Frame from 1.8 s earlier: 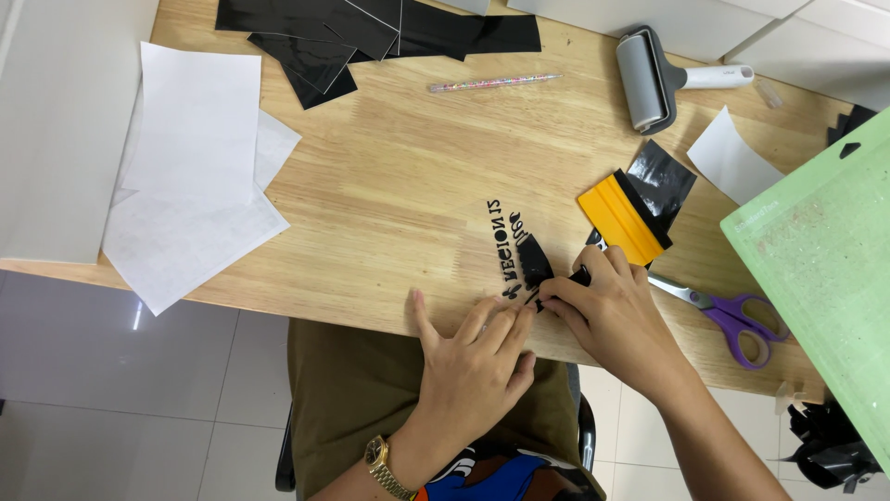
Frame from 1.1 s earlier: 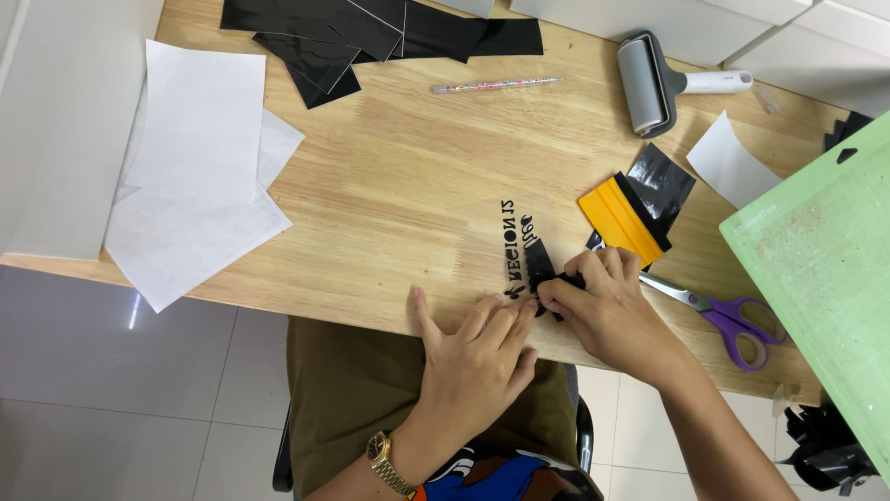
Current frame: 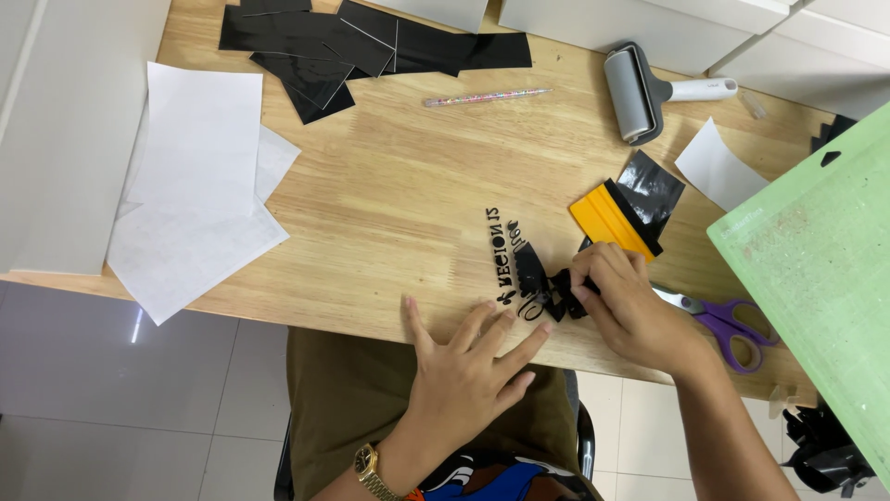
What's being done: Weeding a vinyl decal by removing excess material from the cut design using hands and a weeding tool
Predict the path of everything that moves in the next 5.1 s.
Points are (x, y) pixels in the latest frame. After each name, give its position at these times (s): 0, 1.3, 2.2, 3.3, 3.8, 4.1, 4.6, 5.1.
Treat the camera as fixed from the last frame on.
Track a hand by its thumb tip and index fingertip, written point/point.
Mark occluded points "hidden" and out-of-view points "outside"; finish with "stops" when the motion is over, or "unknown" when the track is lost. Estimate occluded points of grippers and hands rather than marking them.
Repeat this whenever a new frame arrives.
clear decal sheet with black lettering: (508, 266) (508, 262) (511, 262) (523, 264) (529, 267) (528, 278) (530, 284) (534, 284)
black excess vinyl strip: (556, 288) (561, 282) (564, 283) (585, 253) (585, 248) (580, 285) (576, 294) (569, 291)
left hand: (535, 371)/(548, 327) (536, 377)/(536, 327) (533, 379)/(538, 329) (532, 381)/(540, 333) (528, 383)/(529, 339) (523, 397)/(507, 353) (540, 404)/(538, 326) (545, 405)/(533, 334)
right hand: (585, 287)/(583, 297) (554, 312)/(531, 292) (567, 297)/(564, 293) (604, 240)/(601, 233) (594, 232)/(593, 234) (551, 304)/(595, 285) (567, 300)/(551, 288) (546, 316)/(557, 309)

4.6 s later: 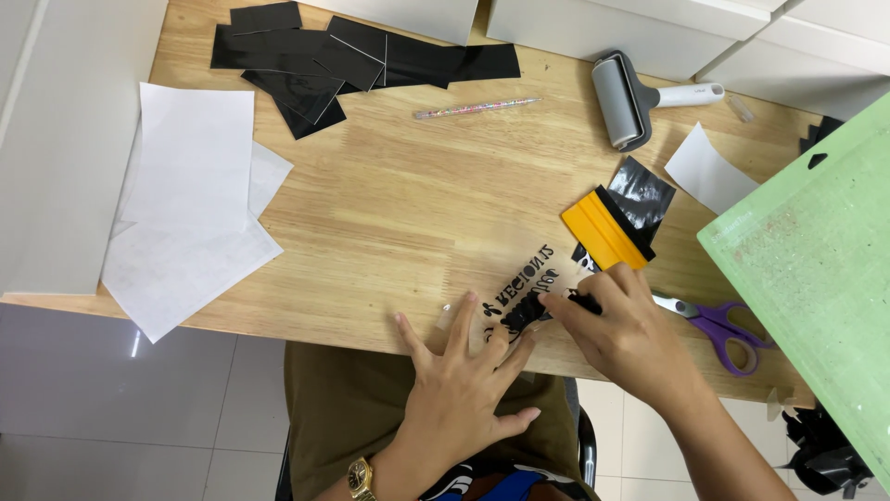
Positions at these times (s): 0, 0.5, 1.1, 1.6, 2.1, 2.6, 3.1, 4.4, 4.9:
clear decal sheet with black lettering: (524, 292) (528, 292) (525, 295) (525, 293) (525, 291) (522, 293) (520, 294) (508, 265) (505, 265)
black excess vinyl strip: (570, 302) (563, 299) (556, 295) (558, 294) (561, 293) (572, 285) (587, 277) (771, 422) hidden
left hand: (537, 413)/(533, 335) (543, 414)/(529, 343) (538, 422)/(528, 342) (530, 422)/(532, 340) (526, 423)/(527, 344) (527, 425)/(530, 339) (527, 426)/(528, 337) (529, 366)/(520, 301) (524, 371)/(518, 303)
right hand: (561, 308)/(545, 297) (541, 324)/(552, 317) (532, 324)/(561, 306) (531, 317)/(558, 298) (530, 307)/(562, 294) (546, 289)/(577, 287) (564, 273)/(586, 275) outside unknown

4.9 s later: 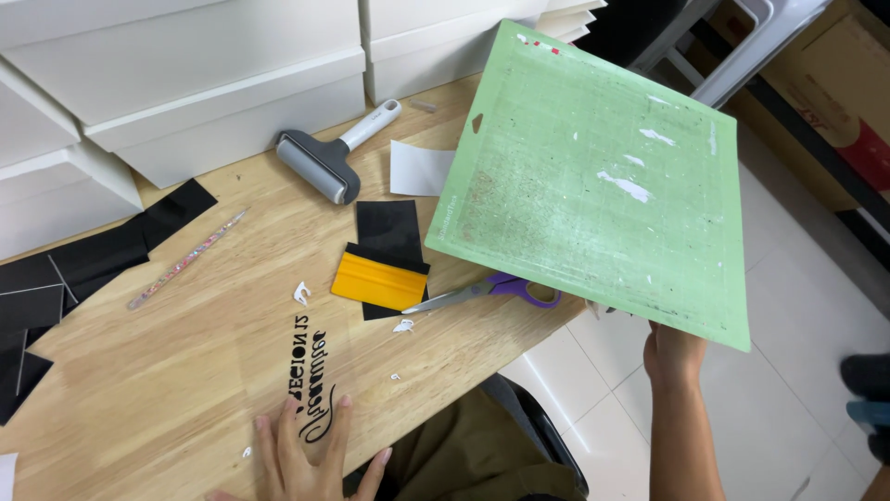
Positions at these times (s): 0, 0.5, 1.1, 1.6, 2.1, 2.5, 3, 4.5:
clear decal sheet with black lettering: (307, 376) (313, 387) (158, 466) (194, 466) (277, 436) (285, 430) (282, 438) (301, 468)
left hand: (387, 450)/(341, 398) (415, 482)/(350, 410) outside/(350, 429) outside/(275, 477) (392, 493)/(343, 462) (386, 491)/(340, 465) (347, 490)/(334, 473) outside/(220, 482)

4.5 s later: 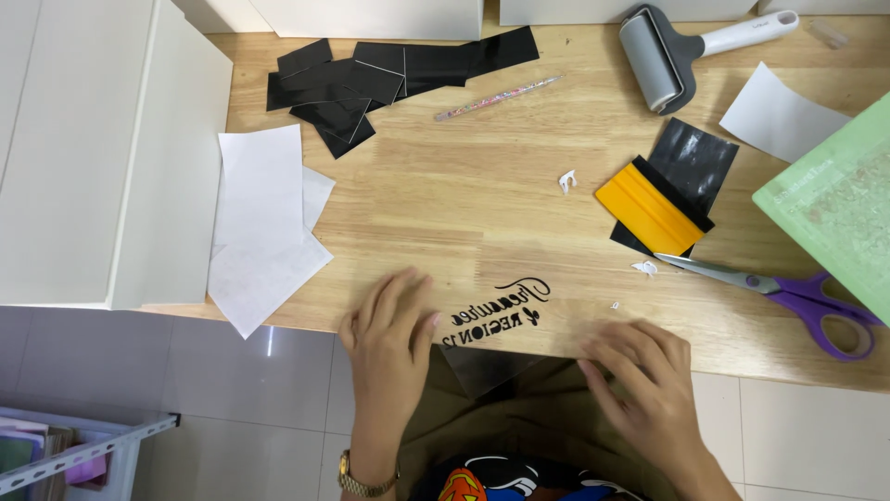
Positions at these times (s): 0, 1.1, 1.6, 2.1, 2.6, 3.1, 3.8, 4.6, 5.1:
clear decal sheet with black lettering: (492, 317) (509, 368) (523, 378) (496, 392) (496, 394) (500, 384) (503, 389) (496, 392) (504, 402)
left hand: (437, 316)/(435, 284) (486, 396)/(472, 356) (527, 429)/(492, 387) (540, 441)/(516, 421) (537, 446)/(515, 444) (535, 430)/(506, 410) (536, 437)/(497, 401) (527, 429)/(504, 434) (540, 444)/(495, 429)
right hand: (585, 363)/(589, 353) (607, 420)/(601, 385) (543, 421)/(547, 419) (549, 423)/(548, 425) (551, 425)/(545, 424) (548, 424)/(545, 423) (541, 424)/(542, 420) (546, 427)/(544, 429) (553, 431)/(552, 430)

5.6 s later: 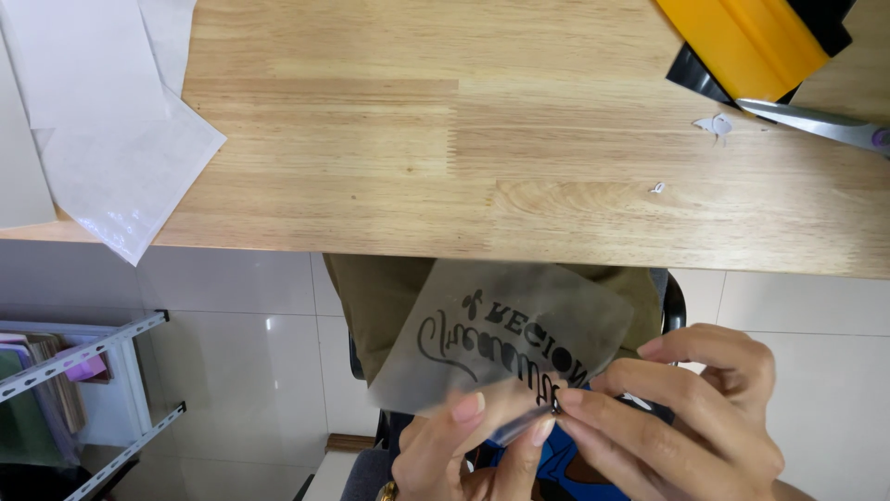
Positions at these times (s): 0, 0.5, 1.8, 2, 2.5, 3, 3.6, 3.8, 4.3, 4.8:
clear decal sheet with black lettering: (503, 344) (517, 331) (531, 342) (520, 342) (523, 343) (513, 332) (494, 323) (492, 323) (522, 352) (540, 348)
left hand: (540, 411)/(482, 386) (535, 469)/(415, 345) (533, 396)/(408, 334) (535, 398)/(406, 347) (538, 393)/(417, 361) (520, 384)/(386, 321) (492, 376)/(347, 320) (492, 377)/(347, 321) (539, 402)/(411, 376) (533, 402)/(422, 311)
right hand: (558, 407)/(563, 397) (549, 387)/(552, 384) (578, 387)/(566, 391) (577, 397)/(563, 385) (581, 395)/(562, 384) (591, 423)/(562, 406) outside/(561, 497) (604, 491)/(644, 500) (580, 393)/(577, 392) (591, 403)/(580, 400)

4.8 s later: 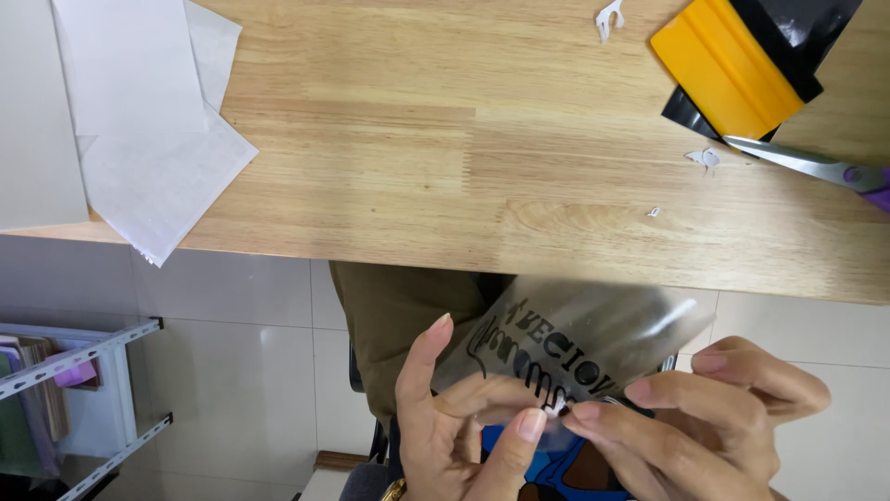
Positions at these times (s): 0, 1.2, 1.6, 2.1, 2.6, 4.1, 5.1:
clear decal sheet with black lettering: (545, 356) (543, 255) (468, 205) (448, 188) stops
forked white vinyl scrap: (608, 18) (608, 18) (608, 18) (608, 18) (608, 18) hidden (483, 304)
crumpled white vinyl scrap: (704, 157) (704, 157) (704, 157) (707, 163) (710, 169) hidden (490, 299)
left hand: (538, 407)/(436, 318) (494, 268)/(466, 252) (414, 206)/(452, 177) (352, 169)/(368, 137) (587, 269)/(619, 260) (506, 272)/(496, 301) (483, 269)/(507, 253)
right hand: (593, 408)/(583, 406) (632, 269)/(667, 253) (716, 230)/(715, 223) (644, 104)/(590, 20) (738, 264)/(738, 198) (592, 333)/(599, 328) (596, 270)/(599, 259)

